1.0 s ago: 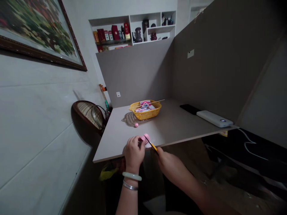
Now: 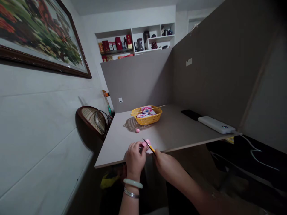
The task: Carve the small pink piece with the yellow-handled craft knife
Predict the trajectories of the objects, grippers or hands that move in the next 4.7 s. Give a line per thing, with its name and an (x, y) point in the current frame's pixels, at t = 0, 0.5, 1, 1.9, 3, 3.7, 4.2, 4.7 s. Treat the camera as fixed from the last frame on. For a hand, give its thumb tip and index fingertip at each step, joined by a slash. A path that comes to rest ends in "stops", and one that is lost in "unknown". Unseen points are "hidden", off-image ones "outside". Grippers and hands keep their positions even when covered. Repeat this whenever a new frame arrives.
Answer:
yellow-handled craft knife: (152, 149) (151, 148) (151, 149) (152, 149) (159, 157) (160, 159) (164, 165) (167, 173)
left hand: (145, 146)/(144, 145) (145, 146)/(143, 145) (145, 146)/(144, 146) (145, 146)/(143, 145) (149, 150)/(146, 147) (149, 149)/(145, 147) (148, 149)/(145, 147) (131, 150)/(132, 142)
right hand: (157, 158)/(156, 161) (157, 158)/(156, 161) (157, 158)/(156, 161) (158, 159)/(157, 162) (163, 165)/(163, 170) (163, 166)/(163, 171) (168, 174)/(166, 178) unknown

